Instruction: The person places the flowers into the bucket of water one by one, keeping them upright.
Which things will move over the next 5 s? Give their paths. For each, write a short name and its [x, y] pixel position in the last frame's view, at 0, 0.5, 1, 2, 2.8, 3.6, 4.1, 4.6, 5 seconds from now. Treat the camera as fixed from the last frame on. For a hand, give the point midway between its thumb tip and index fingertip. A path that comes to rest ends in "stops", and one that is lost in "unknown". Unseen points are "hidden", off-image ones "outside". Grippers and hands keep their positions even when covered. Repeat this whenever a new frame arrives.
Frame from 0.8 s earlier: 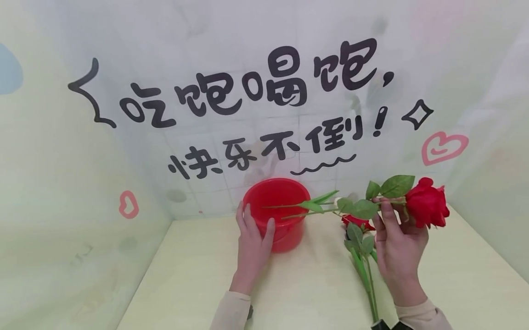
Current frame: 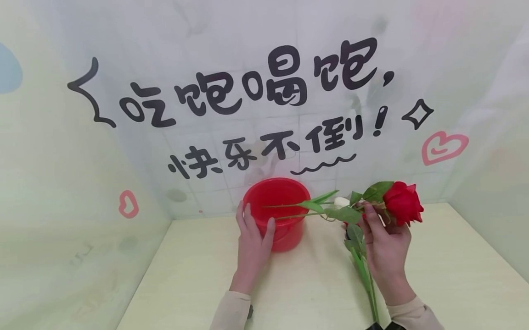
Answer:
red rose: [372, 204] [360, 205] [350, 207] [340, 211] [333, 208] stops
right hand: [367, 203] [355, 206] [342, 210] [334, 211] [330, 212] [328, 212] [325, 219] [323, 239] [350, 230]

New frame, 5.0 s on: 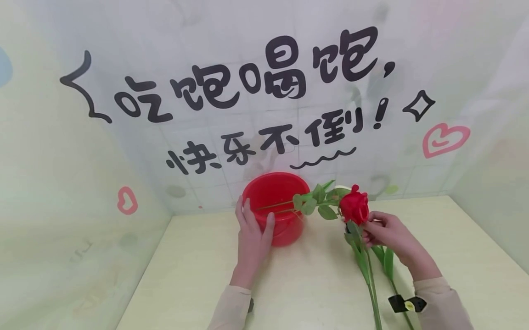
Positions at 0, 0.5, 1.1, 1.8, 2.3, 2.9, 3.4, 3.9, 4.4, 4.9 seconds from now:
pink tulip: [388, 265] [388, 265] [390, 266] [391, 267] [389, 268] [392, 269] [392, 261] [394, 247] [396, 238] [396, 232]
right hand: [350, 225] [373, 223] [376, 238] [374, 243] [374, 247] [376, 243] [379, 235] [384, 216] [389, 207] [395, 202]

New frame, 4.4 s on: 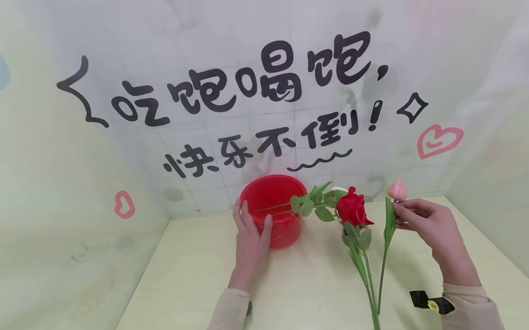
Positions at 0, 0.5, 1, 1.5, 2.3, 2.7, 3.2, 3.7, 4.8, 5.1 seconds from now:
pink tulip: [388, 235] [389, 229] [392, 220] [395, 211] [394, 200] [373, 202] [360, 201] [345, 204] [325, 211] [318, 214]
right hand: [385, 207] [390, 202] [402, 197] [413, 194] [409, 194] [386, 199] [376, 200] [357, 205] [337, 207] [331, 206]

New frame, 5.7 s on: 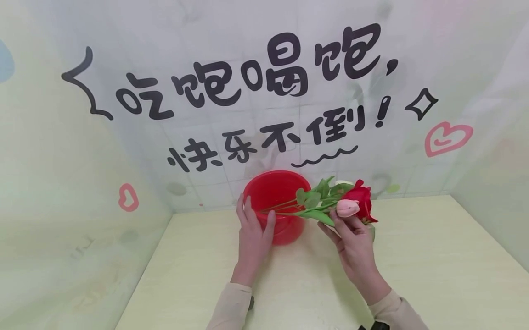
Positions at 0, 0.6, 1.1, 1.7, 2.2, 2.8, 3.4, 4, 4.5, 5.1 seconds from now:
pink tulip: [314, 214] [309, 214] [310, 211] [304, 208] [297, 207] stops
right hand: [325, 207] [319, 212] [321, 213] [314, 214] [308, 214] [307, 220] [326, 230] [361, 229] [362, 225] [357, 239]

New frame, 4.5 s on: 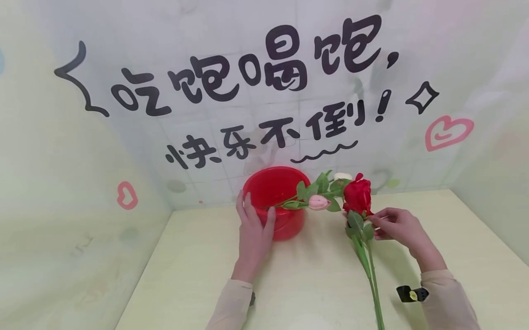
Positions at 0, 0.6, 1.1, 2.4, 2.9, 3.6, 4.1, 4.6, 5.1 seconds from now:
red rose: [367, 244] [367, 244] [365, 242] [371, 240] [384, 232] [401, 210] [415, 197] [433, 182] [440, 180]
right hand: [362, 221] [357, 235] [359, 242] [365, 236] [374, 222] [391, 204] [405, 190] [425, 180] [434, 181]

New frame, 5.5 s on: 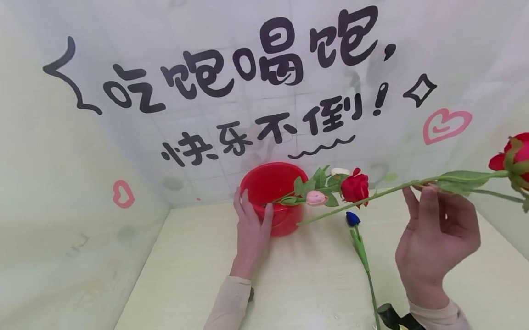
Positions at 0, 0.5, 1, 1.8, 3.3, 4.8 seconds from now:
red rose: [430, 181] [406, 192] [394, 202] [364, 196] [340, 183] [325, 191]
right hand: [419, 189] [389, 195] [370, 204] [343, 198] [319, 186] [306, 198]

